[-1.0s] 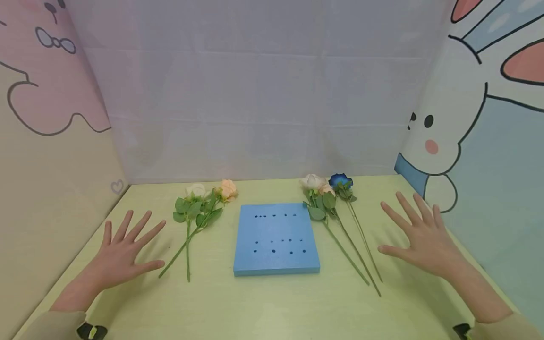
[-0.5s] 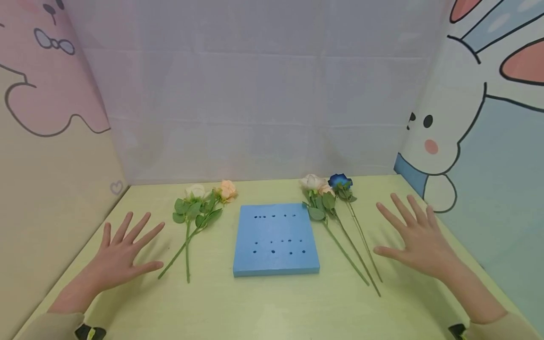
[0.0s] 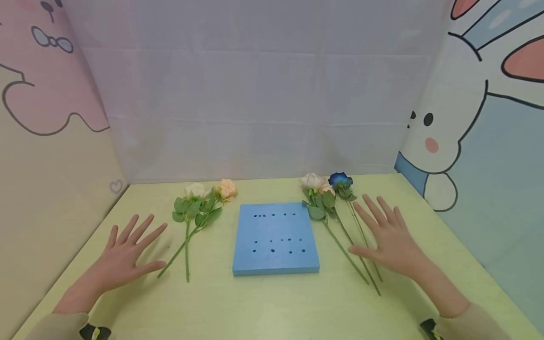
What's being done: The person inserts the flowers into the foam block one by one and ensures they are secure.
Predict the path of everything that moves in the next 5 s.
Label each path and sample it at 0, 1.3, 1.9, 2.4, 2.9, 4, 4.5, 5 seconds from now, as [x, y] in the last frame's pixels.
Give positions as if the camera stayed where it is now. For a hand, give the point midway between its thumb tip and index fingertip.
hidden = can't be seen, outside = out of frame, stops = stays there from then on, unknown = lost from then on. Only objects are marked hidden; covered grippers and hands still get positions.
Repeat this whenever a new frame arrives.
cream-white rose with leafy stem: [188, 217] [188, 217] [188, 217] [188, 217] [188, 218] [189, 216] [188, 210] [189, 201]
left hand: [163, 245] [167, 244] [173, 246] [180, 250] [186, 245] [183, 242] [183, 238] [185, 230]
right hand: [351, 226] [307, 244] stops

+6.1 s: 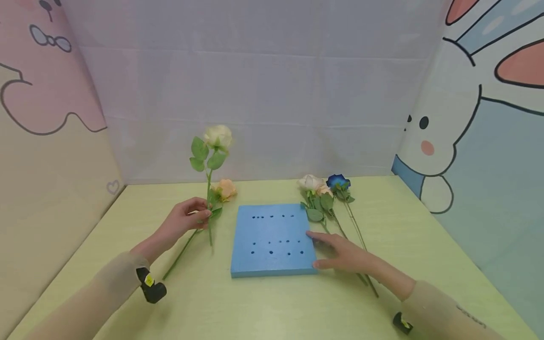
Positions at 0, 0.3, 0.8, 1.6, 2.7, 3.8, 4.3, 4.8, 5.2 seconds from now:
cream-white rose with leafy stem: [210, 175] [226, 165] [245, 160] [250, 155] [256, 160] [266, 166] [260, 166] stops
left hand: [209, 211] [222, 202] [241, 195] [250, 189] [256, 190] [261, 198] [259, 200] stops

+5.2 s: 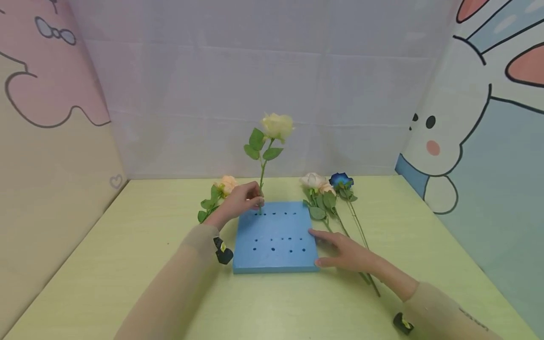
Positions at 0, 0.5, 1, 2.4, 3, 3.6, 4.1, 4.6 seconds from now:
left hand: [261, 200] [259, 202] [260, 203] [260, 206] [252, 198] [223, 192] [200, 202] [192, 219]

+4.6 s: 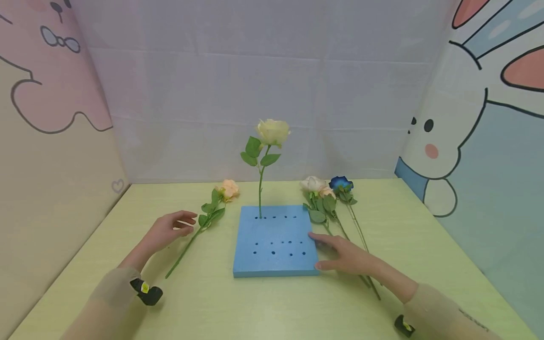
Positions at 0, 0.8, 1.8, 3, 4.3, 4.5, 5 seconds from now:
large peach rose with leafy stem: [204, 224] [205, 224] [212, 226] [214, 229] [195, 174] [197, 170] [215, 167]
left hand: [193, 222] [193, 242] [193, 248] [195, 266] [199, 226] [203, 225] [222, 224]

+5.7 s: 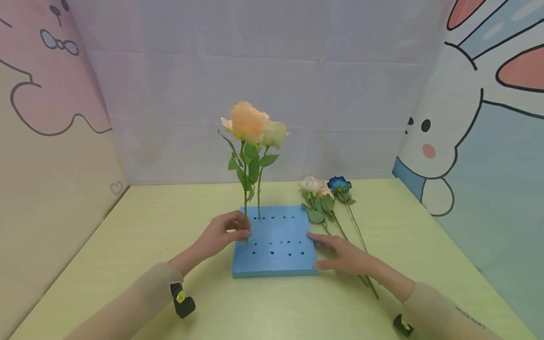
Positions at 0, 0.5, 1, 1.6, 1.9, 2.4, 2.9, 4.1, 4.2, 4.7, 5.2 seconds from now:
large peach rose with leafy stem: [245, 174] [247, 178] [250, 180] [249, 183] [248, 182] [251, 183] [249, 183] stops
left hand: [248, 232] [255, 232] [255, 232] [255, 236] [255, 238] stops

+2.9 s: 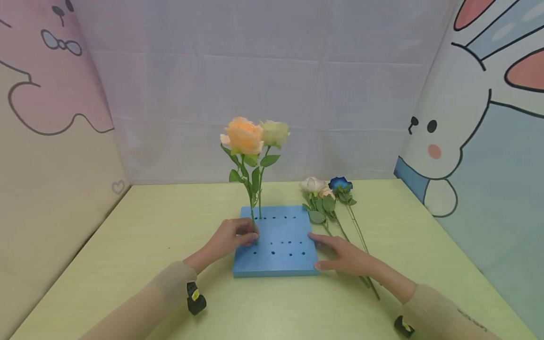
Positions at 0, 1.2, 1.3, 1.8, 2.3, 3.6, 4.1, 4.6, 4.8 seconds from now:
left hand: [256, 238] [256, 241] [255, 241] [256, 241] [256, 240] [256, 241] [246, 234] [239, 248] [240, 253]

